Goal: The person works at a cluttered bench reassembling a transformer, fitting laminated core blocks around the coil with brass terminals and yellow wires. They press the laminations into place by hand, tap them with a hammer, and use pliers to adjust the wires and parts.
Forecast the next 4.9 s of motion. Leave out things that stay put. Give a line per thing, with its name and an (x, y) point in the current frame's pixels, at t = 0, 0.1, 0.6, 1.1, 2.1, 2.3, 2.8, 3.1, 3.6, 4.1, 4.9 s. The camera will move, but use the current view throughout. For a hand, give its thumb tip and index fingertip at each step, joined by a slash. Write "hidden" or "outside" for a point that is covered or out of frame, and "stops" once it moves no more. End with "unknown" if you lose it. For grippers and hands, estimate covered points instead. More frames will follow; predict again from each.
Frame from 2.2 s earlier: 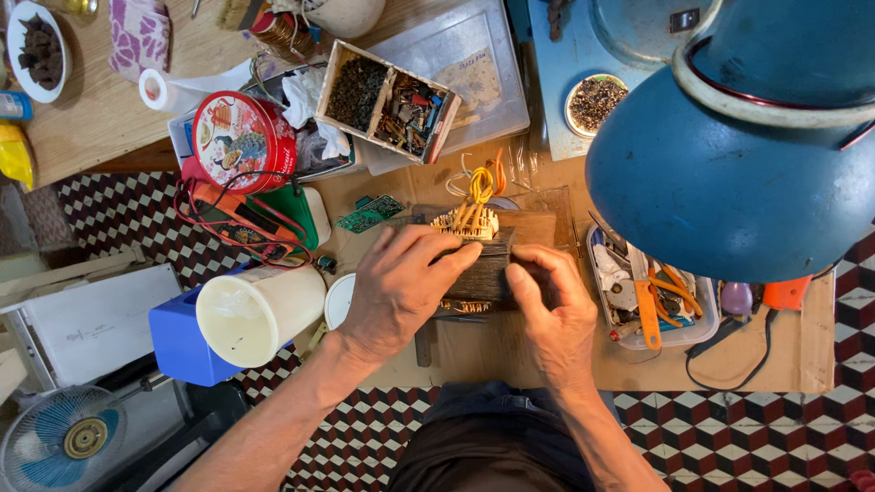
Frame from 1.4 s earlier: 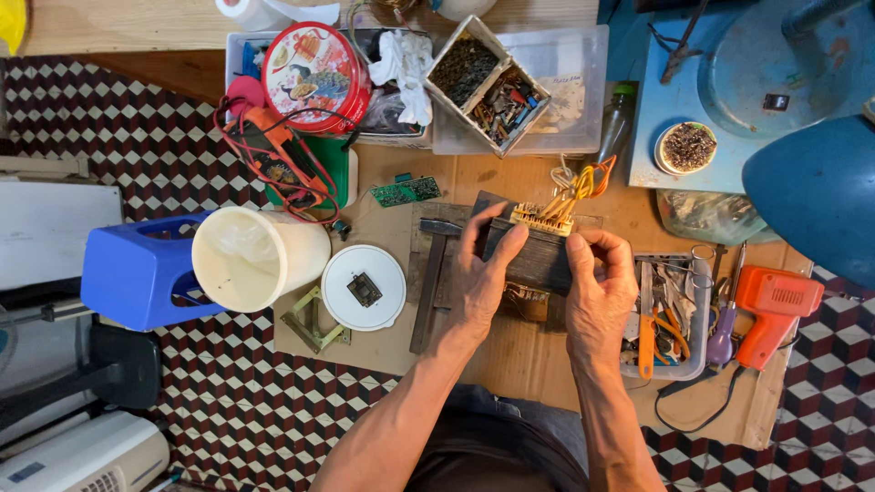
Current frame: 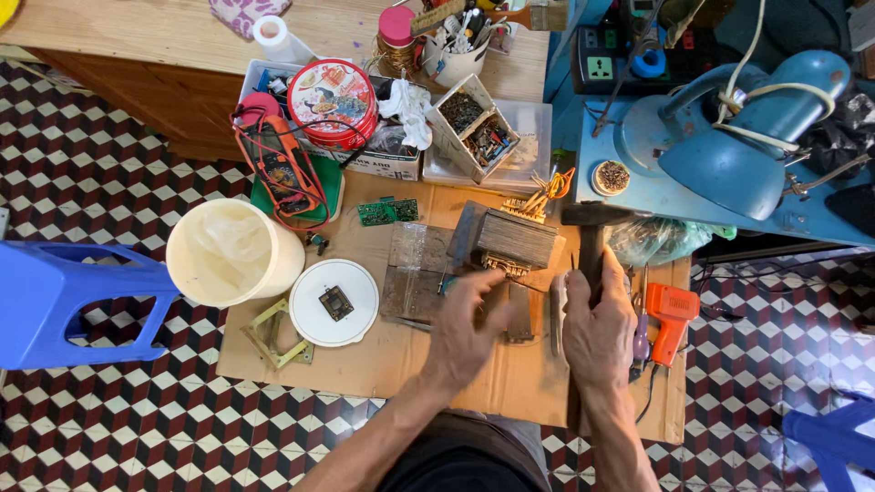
hammer with wooden handle: (587, 294) (588, 293) (555, 265) (518, 252) (568, 327) (569, 323) (504, 300) (424, 288) (434, 284) (394, 289) (425, 329)
left hand: (513, 310)/(496, 269) (480, 255)/(464, 227) (496, 242)/(484, 218) (496, 234)/(481, 215) (524, 222)/(498, 211) (524, 224)/(490, 211) (501, 279)/(496, 264) (425, 214)/(445, 231) (456, 209)/(470, 223) (418, 233)/(414, 234) (416, 307)/(388, 274)
right hand: (576, 274)/(599, 249) (571, 268)/(597, 239) (543, 265)/(559, 238) (512, 250)/(522, 224) (584, 281)/(576, 286) (579, 276)/(571, 283) (497, 320)/(511, 269) (552, 255)/(580, 236) (530, 250)/(543, 223) (561, 295)/(559, 286) (512, 316)/(527, 309)

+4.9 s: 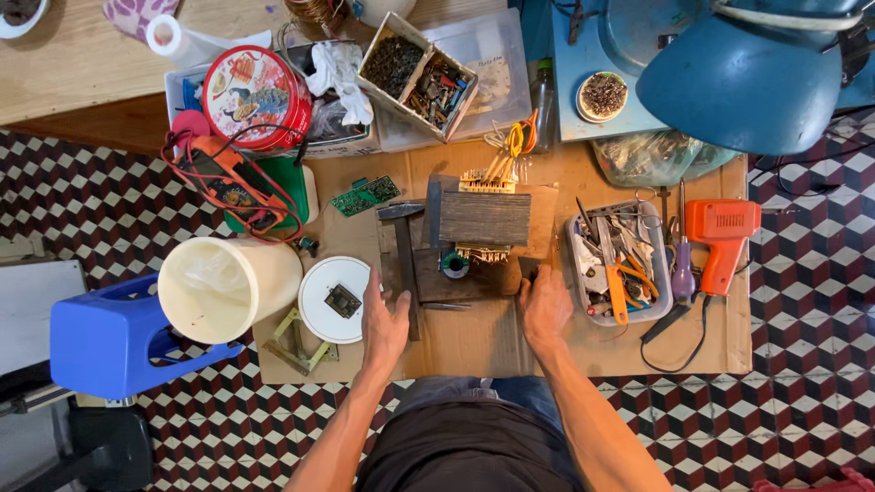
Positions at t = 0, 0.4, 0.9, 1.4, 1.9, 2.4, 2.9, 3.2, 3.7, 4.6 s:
transformer with laminated core and yellow wires: (484, 219) (484, 219) (484, 219) (484, 219) (484, 219) (484, 219) (494, 225) (490, 228) (486, 231) (480, 236)
thin dark lamination strip: hidden (532, 274) (573, 303) (529, 302) (483, 203) (494, 211) (486, 223) (484, 224) stops
thin dark lamination strip: hidden hidden hidden hidden (586, 257) (532, 223) stops
left hand: (410, 287)/(373, 258) (431, 290)/(403, 262) (560, 305)/(561, 288) (531, 311)/(529, 312) (478, 214)/(477, 198) (478, 223)/(482, 211) (467, 229)/(475, 216) (466, 231)/(474, 218) stops
right hand: (520, 269)/(536, 258) (525, 264)/(532, 259) (585, 307)/(582, 299) (562, 307)/(550, 314) (589, 261)/(594, 260) (547, 245)/(550, 238) (494, 256)/(514, 238) (488, 258)/(508, 241) (484, 263)/(503, 244) (480, 266)/(499, 267)

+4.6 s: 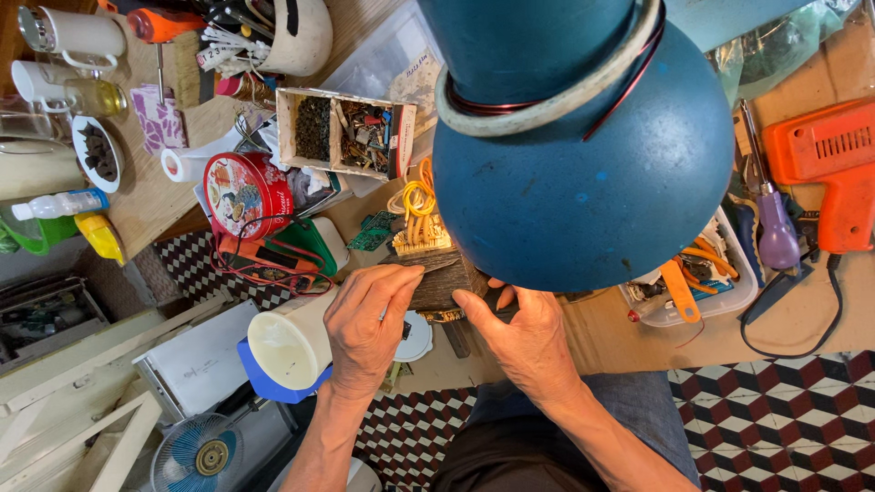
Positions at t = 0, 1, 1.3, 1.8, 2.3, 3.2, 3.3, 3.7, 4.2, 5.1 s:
transformer with laminated core and yellow wires: (437, 277) (438, 279) (439, 279) (432, 274) (445, 258) (445, 253) (445, 253) (444, 258) (426, 271) (433, 274)
thin dark lamination strip: (506, 235) (506, 235) (506, 235) (506, 235) (506, 235) (506, 235) (506, 235) (506, 235) (522, 232) (425, 261)
left hand: (416, 281)/(413, 267) (403, 284)/(415, 259) (397, 290)/(419, 257) (414, 280)/(374, 235) (407, 243)/(408, 219) (398, 235)/(406, 212) (399, 235)/(408, 213) (390, 244)/(394, 217) (401, 266)/(364, 232) (414, 277)/(408, 258)
right hand: (460, 302)/(490, 290) (458, 302)/(483, 279) (458, 301)/(482, 267) (489, 285)/(505, 259) (513, 247)/(531, 226) (537, 236)/(562, 229) (525, 245)/(558, 239) (520, 252)/(542, 238) (530, 263)/(551, 254) (461, 287)/(486, 246)

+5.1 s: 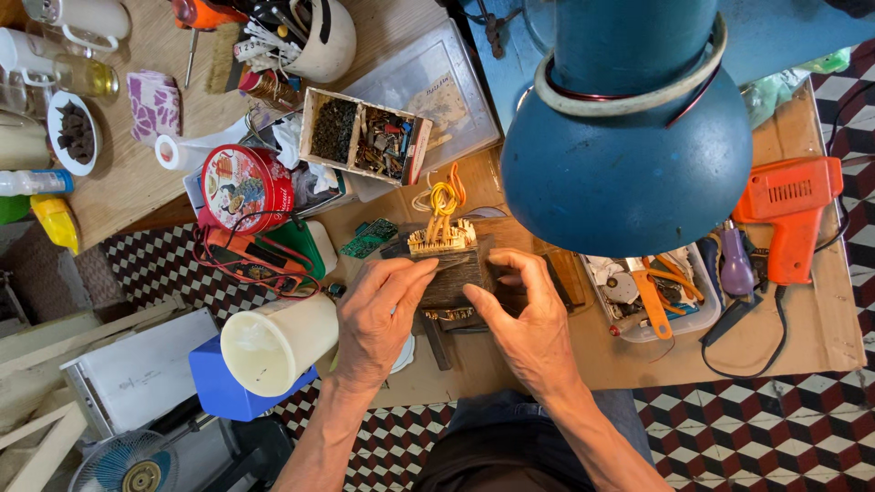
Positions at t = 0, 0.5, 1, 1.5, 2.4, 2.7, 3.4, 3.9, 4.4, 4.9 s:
transformer with laminated core and yellow wires: (448, 277) (447, 278) (446, 277) (445, 279) (443, 277) (436, 276) (433, 274) (432, 272) (428, 269) (426, 269)
left hand: (428, 280)/(427, 261) (430, 277)/(429, 262) (429, 275)/(432, 257) (428, 272)/(432, 254) (425, 274)/(382, 232) (396, 260)/(405, 234) (404, 260)/(411, 233) (408, 265)/(407, 236) (420, 270)/(409, 264) (421, 272)/(414, 269)
right hand: (471, 292)/(495, 257) (470, 291)/(490, 260) (471, 290)/(491, 260) (471, 293)/(491, 260) (475, 279)/(497, 247) (468, 249)/(482, 227) (477, 249)/(487, 230) (483, 250)/(492, 230) (487, 248)/(494, 233) (488, 255)/(500, 238)

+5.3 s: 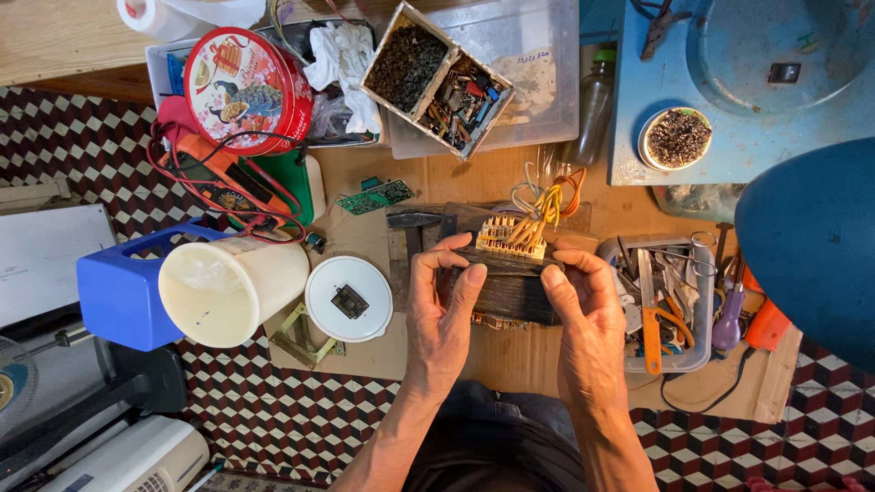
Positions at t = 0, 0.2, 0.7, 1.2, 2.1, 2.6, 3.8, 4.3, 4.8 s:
transformer with laminated core and yellow wires: (509, 287) (507, 286) (510, 289) (491, 290) (491, 290) (512, 278) (518, 255) (507, 259) (499, 258)
hammer with wooden handle: (414, 246) (414, 246) (414, 246) (419, 271) (500, 354) (570, 361) (582, 316) (554, 298) (520, 290)
left hand: (478, 273)/(465, 264) (483, 278)/(467, 269) (486, 269)/(469, 261) (450, 318)/(412, 306) (494, 431)/(479, 380) (486, 235)/(485, 218) (480, 254)/(478, 207) (474, 259)/(477, 201) (469, 260)/(474, 205)
right hand: (552, 275)/(561, 258) (552, 275)/(559, 257) (554, 269)/(562, 255) (652, 335)/(650, 299) (448, 387)/(463, 345) (558, 329)/(591, 285) (559, 318)/(589, 275) (535, 306)/(553, 267) (502, 301)/(514, 263)

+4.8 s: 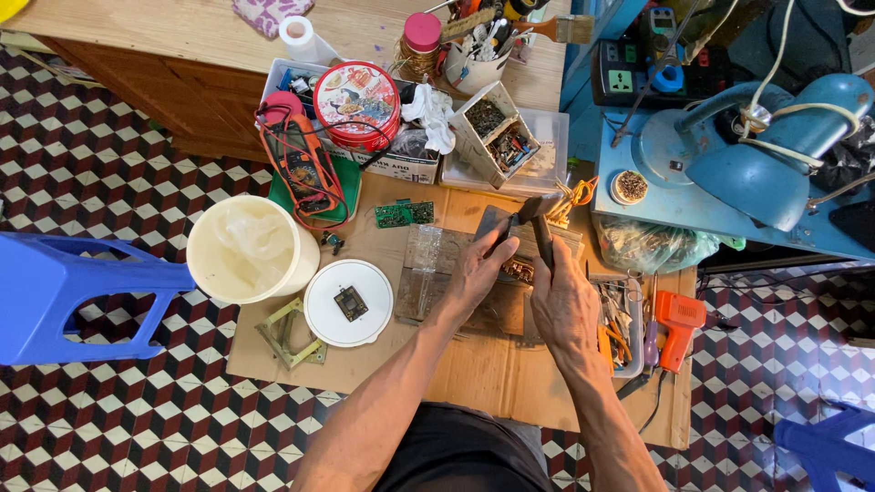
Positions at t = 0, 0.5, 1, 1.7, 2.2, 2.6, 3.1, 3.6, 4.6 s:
hammer with wooden handle: (547, 260) (583, 283) (591, 307) (450, 283) (456, 290) (459, 290) (454, 281) (443, 317) (448, 304)
left hand: (515, 239)/(511, 216) (514, 247)/(506, 225) (511, 252)/(499, 233) (461, 226)/(470, 239) (471, 236)/(480, 249) (479, 231)/(482, 254) (474, 224)/(481, 244) (461, 259)/(467, 281) (468, 244)/(469, 269)
right hand: (539, 261)/(547, 240) (572, 284)/(585, 267) (580, 308)/(593, 282) (553, 260)/(584, 241) (545, 261)/(569, 241) stops

